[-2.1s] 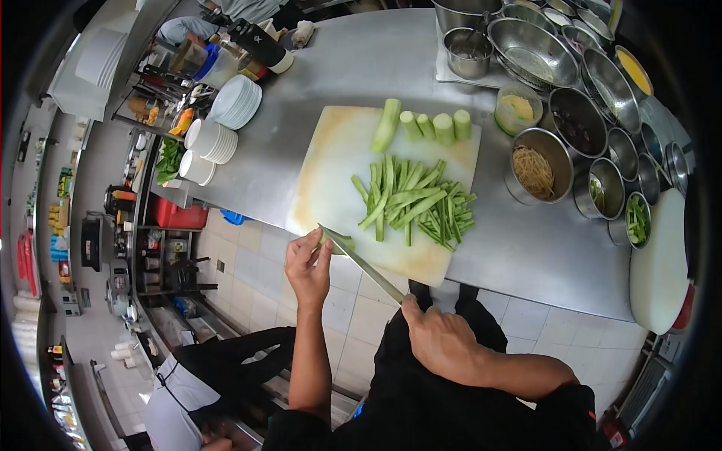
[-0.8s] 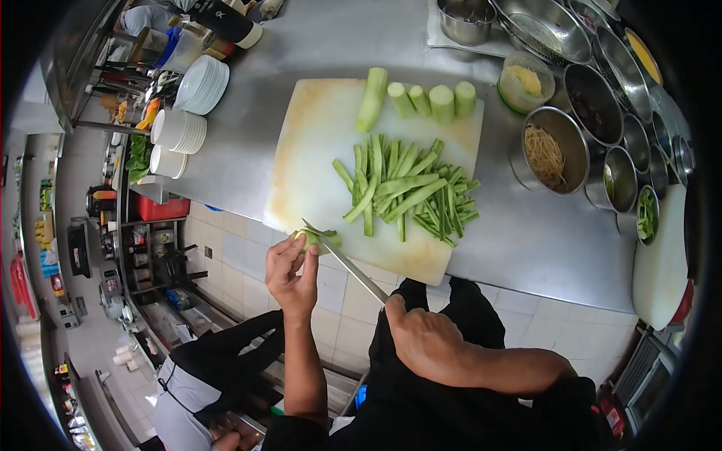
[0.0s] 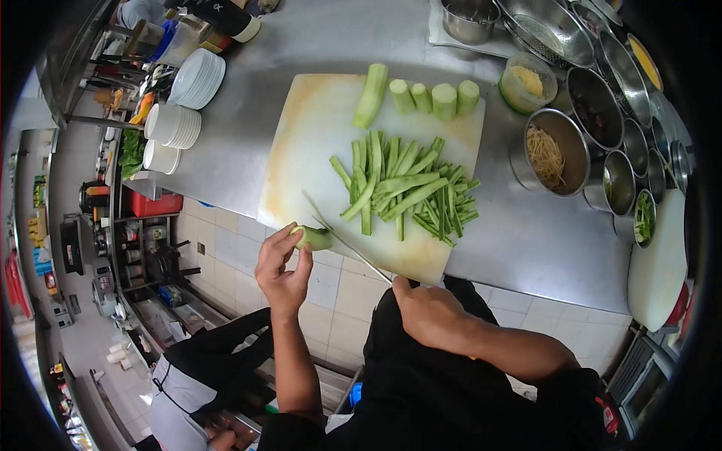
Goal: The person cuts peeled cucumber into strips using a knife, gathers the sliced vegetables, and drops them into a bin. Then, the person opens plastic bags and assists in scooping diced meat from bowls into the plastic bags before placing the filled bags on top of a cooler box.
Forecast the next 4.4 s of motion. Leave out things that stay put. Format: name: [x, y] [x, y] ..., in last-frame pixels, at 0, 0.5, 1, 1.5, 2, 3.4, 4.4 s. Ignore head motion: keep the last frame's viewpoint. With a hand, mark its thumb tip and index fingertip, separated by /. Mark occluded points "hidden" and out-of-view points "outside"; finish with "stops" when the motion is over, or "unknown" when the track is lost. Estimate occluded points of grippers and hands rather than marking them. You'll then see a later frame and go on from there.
knife with orange handle: [367, 263] [368, 277] [368, 288] [362, 287] [359, 278] [365, 277] [388, 268]
right hand: [410, 303]/[409, 284] [421, 335]/[422, 310] [423, 345]/[423, 319] [418, 348]/[417, 322] [411, 336]/[410, 311] [413, 332]/[414, 310] [424, 317]/[431, 305]

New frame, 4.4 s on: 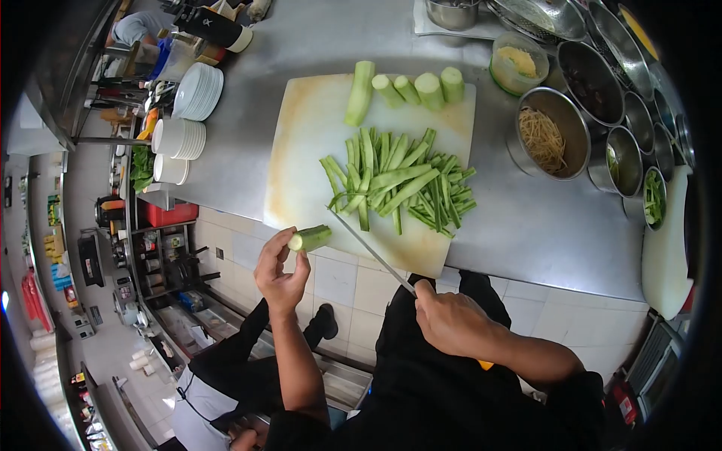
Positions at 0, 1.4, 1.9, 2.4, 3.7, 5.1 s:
knife with orange handle: [384, 263] [363, 285] [359, 275] [358, 263] [363, 289] [352, 258]
right hand: [421, 311]/[429, 299] [416, 346]/[413, 314] [403, 326]/[406, 315] [396, 310]/[401, 293] [417, 342]/[415, 316] [392, 299]/[392, 284]

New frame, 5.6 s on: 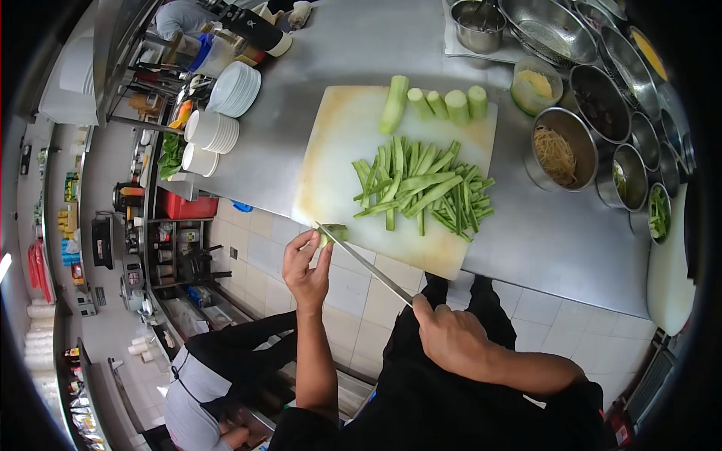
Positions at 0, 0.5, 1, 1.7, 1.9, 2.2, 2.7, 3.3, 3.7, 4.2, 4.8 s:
knife with orange handle: [378, 274] [377, 281] [373, 275] [369, 259] [367, 256] [368, 252] [373, 256] [379, 260] [386, 263] [379, 274] [375, 263]
cucumber piece: [332, 233] [333, 234] [332, 234] [330, 234] [330, 233] [328, 233] [321, 229] [317, 240] [311, 242] [309, 249] [312, 243]
left hand: [329, 246]/[317, 234] [328, 248]/[316, 236] [327, 247]/[318, 238] [332, 246]/[320, 240] [332, 247]/[321, 240] [330, 246]/[318, 236] [315, 242]/[302, 227] [323, 246]/[307, 235] stops
right hand: [427, 325]/[425, 301] [432, 334]/[428, 308] [421, 325]/[419, 298] [406, 302]/[408, 285] [403, 300]/[404, 284] [404, 287]/[406, 280] [405, 297]/[413, 285] [403, 313]/[419, 284] [423, 309]/[419, 288] [403, 308]/[414, 285] [410, 303]/[420, 284]

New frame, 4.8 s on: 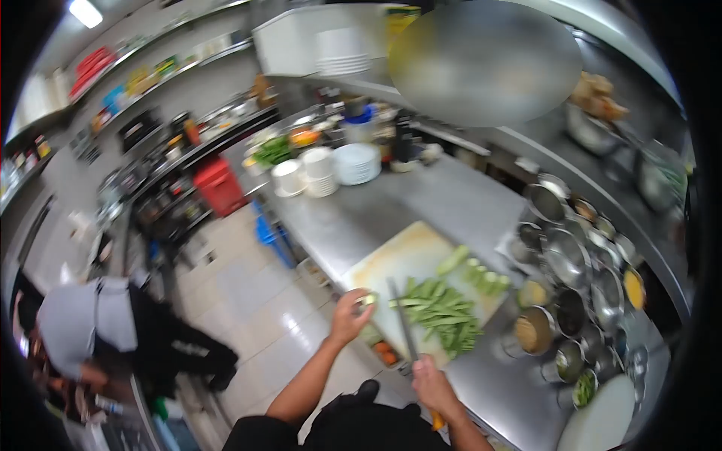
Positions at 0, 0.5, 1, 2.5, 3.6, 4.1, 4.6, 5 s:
knife with orange handle: [406, 333] [415, 343] [407, 342] [396, 339] [392, 325] stops
right hand: [417, 364]/[420, 361] [420, 372]/[426, 364] [418, 380]/[423, 370] [406, 385]/[412, 365] [401, 369]/[407, 351] [400, 364]/[404, 354] stops

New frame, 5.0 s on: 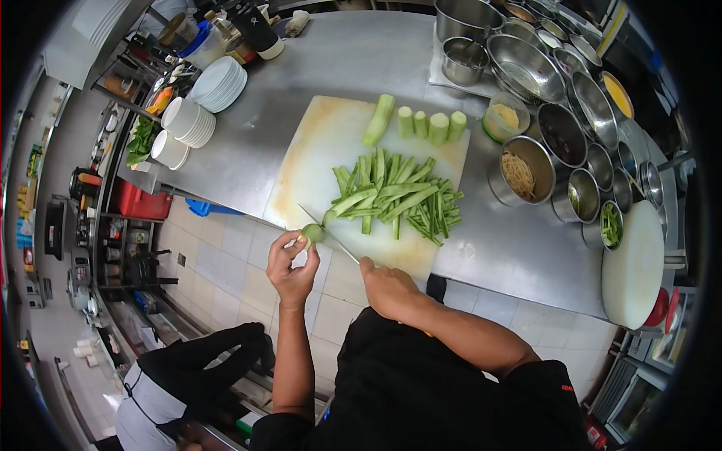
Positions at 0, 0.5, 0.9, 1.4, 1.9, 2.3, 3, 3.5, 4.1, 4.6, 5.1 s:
knife with orange handle: [341, 246] [363, 246] [357, 253] [346, 253] [348, 255] [348, 254] [344, 251] [340, 244] [337, 239] [338, 237] [378, 248]
cucumber piece: [311, 233] [308, 239] [300, 224] [299, 219] [299, 217] [300, 217] [301, 220] [302, 222] [302, 220] [302, 222] [288, 237]
left hand: [309, 246]/[302, 241] [309, 250]/[293, 238] [300, 233]/[284, 225] [295, 227]/[286, 218] [293, 227]/[287, 219] [294, 228]/[286, 220] [298, 229]/[289, 222] [298, 232]/[290, 226] [299, 232]/[290, 224] [300, 232]/[291, 226] [282, 254]/[270, 241]
right hand: [378, 281]/[373, 270] [395, 281]/[394, 274] [390, 292]/[394, 283] [398, 302]/[387, 270] [410, 305]/[394, 269] [409, 305]/[392, 270] [399, 300]/[384, 265] [390, 290]/[377, 261] [380, 279]/[370, 256] [375, 272]/[367, 259] [405, 283]/[403, 274]

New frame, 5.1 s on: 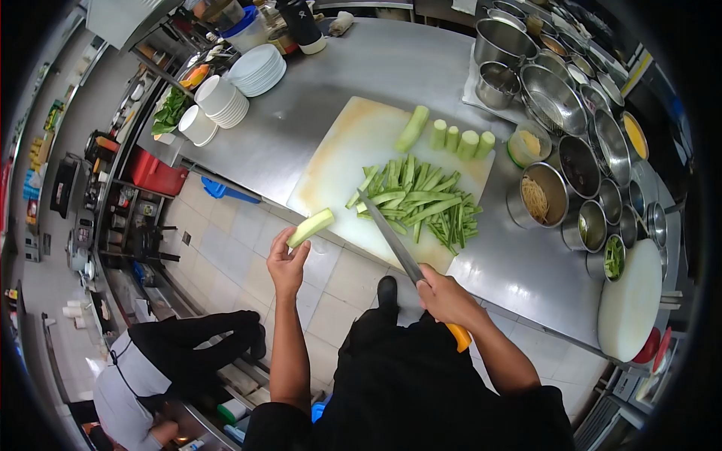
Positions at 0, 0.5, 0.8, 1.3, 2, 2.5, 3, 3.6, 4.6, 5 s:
knife with orange handle: [399, 248] [433, 246] [436, 254] [406, 267] [393, 261] [441, 251] [495, 248] [544, 311] [549, 187] [549, 196]
cucumber piece: [311, 227] [304, 243] [302, 235] [336, 225] [332, 224] [322, 170] [401, 122] stops
left hand: [304, 242]/[293, 228] [284, 247]/[282, 227] [283, 250]/[269, 234] [337, 231]/[337, 213] [334, 232]/[331, 213] [317, 177]/[307, 171] [403, 126]/[383, 111] [472, 186]/[424, 143] [360, 220]/[338, 200] [396, 212]/[371, 165]
right hand: [422, 284]/[419, 276] [451, 292]/[448, 284] [453, 295]/[451, 285] [434, 301]/[435, 292] [431, 301]/[429, 291] [454, 294]/[457, 273] [498, 301]/[517, 276] [541, 342]/[562, 318] [567, 217]/[580, 197] [458, 245]/[491, 216]

